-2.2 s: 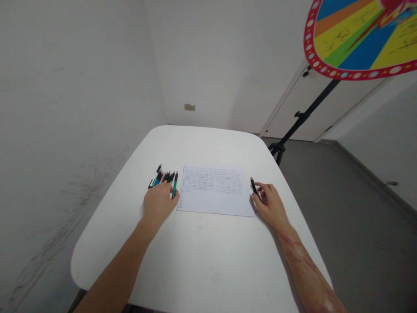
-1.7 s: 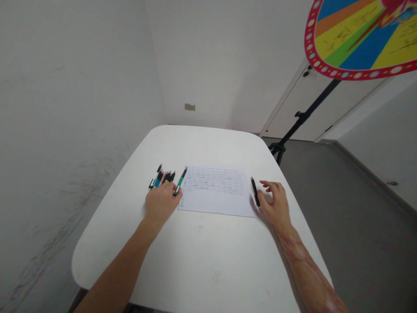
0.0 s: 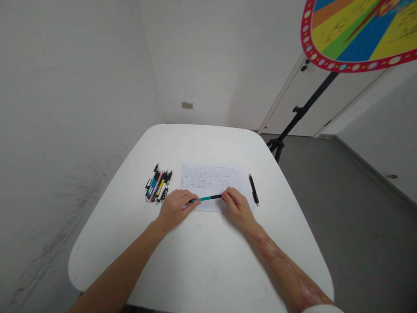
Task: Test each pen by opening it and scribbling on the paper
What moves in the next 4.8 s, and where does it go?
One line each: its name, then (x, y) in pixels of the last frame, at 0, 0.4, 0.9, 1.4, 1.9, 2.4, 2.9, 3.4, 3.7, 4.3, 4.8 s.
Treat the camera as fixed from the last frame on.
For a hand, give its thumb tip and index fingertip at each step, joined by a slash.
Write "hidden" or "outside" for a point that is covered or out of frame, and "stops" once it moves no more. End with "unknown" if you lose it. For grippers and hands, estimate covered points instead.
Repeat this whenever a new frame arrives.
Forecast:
right hand: (223, 193)/(224, 202) (223, 194)/(223, 201) (224, 192)/(224, 203) (223, 194)/(224, 203) (223, 194)/(224, 203) (222, 194)/(223, 203) (221, 195)/(223, 203) (221, 195)/(221, 202) (221, 194)/(218, 196) (223, 194)/(219, 193) (223, 194)/(219, 192)

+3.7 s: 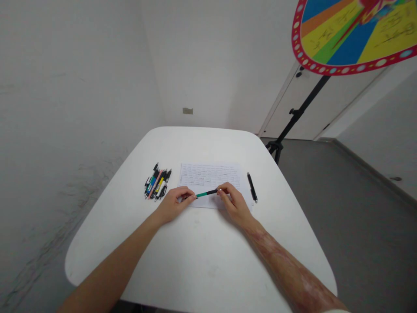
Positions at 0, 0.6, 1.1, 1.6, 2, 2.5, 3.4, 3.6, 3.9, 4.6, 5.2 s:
green pen with black grip: (202, 194) (202, 194) (203, 194) (203, 195) (204, 196) (205, 198) (215, 191) (230, 200) (227, 196) (217, 203) (216, 203)
right hand: (220, 191)/(217, 193) (221, 191)/(217, 190) (221, 191)/(217, 189) (222, 189)/(219, 194) (221, 190)/(218, 191) (216, 192)/(215, 190) (227, 181)/(228, 184) (228, 181)/(226, 183) (217, 193)/(214, 191) (208, 204)/(204, 200) (208, 204)/(202, 200)

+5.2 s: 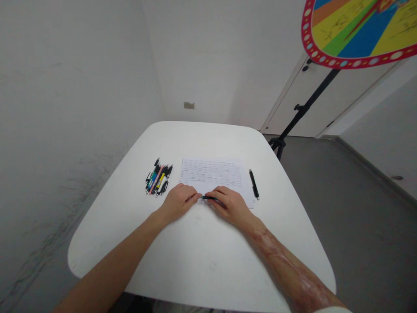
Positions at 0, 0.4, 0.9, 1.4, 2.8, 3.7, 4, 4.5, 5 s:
green pen with black grip: (217, 200) (216, 198) (218, 197) (220, 195) (227, 191) (208, 191) (208, 190) (208, 190) (195, 184)
small metal pen tip cone: hidden (199, 191) (193, 190) hidden (207, 186) stops
left hand: (200, 195)/(194, 202) (200, 194)/(199, 194) (190, 190)/(192, 190) (202, 200)/(208, 190) (222, 205)/(218, 202) (201, 196)/(198, 196) (201, 196)/(197, 196) (201, 195)/(197, 196) (191, 193)/(187, 196)
right hand: (209, 201)/(204, 196) (214, 198)/(202, 190) (216, 196)/(206, 189) (219, 194)/(209, 186) (231, 179)/(233, 176) (235, 176)/(234, 175) (232, 177)/(229, 178) (231, 179)/(232, 178) (239, 175)/(240, 177)

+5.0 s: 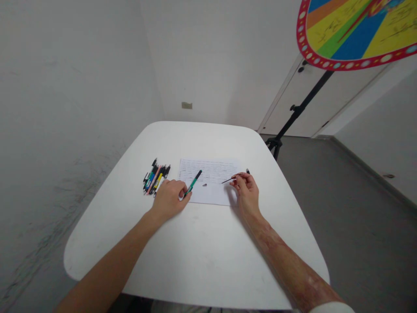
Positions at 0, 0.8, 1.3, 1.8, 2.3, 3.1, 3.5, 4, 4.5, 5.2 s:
thin ink refill: (230, 180) (221, 187) (214, 189) (198, 183) stops
small pen spring: hidden hidden hidden (222, 184) (215, 187) stops
left hand: (189, 193)/(185, 195) (196, 192)/(189, 197) (204, 196)/(202, 200) (194, 193)/(192, 200) (195, 195)/(193, 200) (184, 183)/(185, 182) (184, 185)/(185, 182) (184, 185)/(185, 182) (184, 185)/(185, 183) (196, 188)/(191, 190)
right hand: (237, 175)/(238, 176) (226, 179)/(228, 180) (221, 183)/(223, 182) (223, 183)/(227, 184) (217, 190)/(215, 188) (226, 186)/(222, 184) (226, 188)/(222, 185) (226, 189)/(222, 185) (226, 189)/(221, 186) (218, 194)/(218, 191)

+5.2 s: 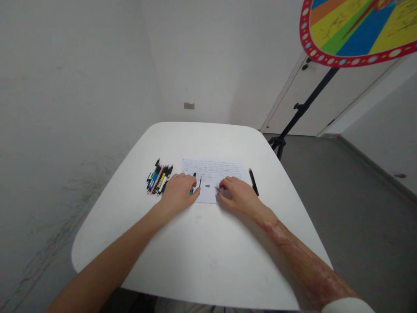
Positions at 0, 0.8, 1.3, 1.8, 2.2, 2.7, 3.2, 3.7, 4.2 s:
thin ink refill: (200, 183) (203, 180) (201, 180) (203, 185) (206, 187) (207, 189) (208, 190) stops
left hand: (198, 188)/(194, 189) (201, 185)/(198, 185) (195, 186)/(194, 185) (195, 188)/(196, 190) (200, 191)/(199, 191) (200, 192)/(200, 192) stops

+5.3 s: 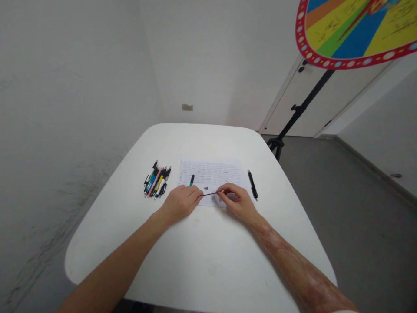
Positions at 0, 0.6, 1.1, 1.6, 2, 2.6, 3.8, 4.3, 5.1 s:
green pen with black grip: (192, 183) (192, 183) (189, 191) (195, 189) (194, 186) (195, 187) (202, 189) stops
thin ink refill: (210, 194) (210, 192) (217, 181) (224, 177) (225, 180) (224, 180) (219, 187) stops
left hand: (202, 197)/(202, 197) (200, 195)/(199, 194) (187, 192)/(184, 193) (191, 191)/(193, 188) (191, 188)/(192, 186) (191, 189)/(194, 187) (198, 192)/(200, 189) stops
right hand: (218, 193)/(217, 193) (222, 189)/(221, 191) (230, 181)/(229, 183) (236, 178)/(237, 182) (238, 176)/(239, 180) (238, 177)/(237, 180) (225, 185)/(224, 186) stops

